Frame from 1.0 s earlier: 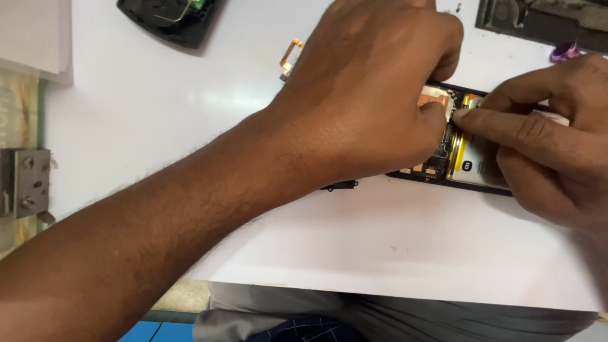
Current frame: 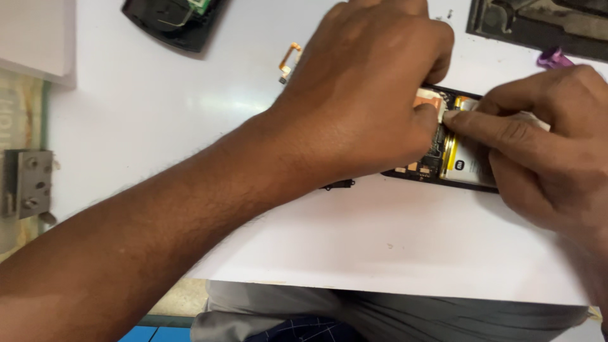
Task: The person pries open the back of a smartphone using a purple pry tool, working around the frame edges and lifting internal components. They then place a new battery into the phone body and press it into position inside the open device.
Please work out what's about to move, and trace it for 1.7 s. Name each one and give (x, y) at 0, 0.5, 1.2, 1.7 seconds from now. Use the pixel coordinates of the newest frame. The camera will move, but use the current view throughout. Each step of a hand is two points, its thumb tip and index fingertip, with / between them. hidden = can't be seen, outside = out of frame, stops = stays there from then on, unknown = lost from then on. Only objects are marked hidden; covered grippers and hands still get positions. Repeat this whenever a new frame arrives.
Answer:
right hand: (500, 132)/(458, 116) (521, 130)/(474, 111) (501, 135)/(456, 115) (495, 144)/(457, 119)

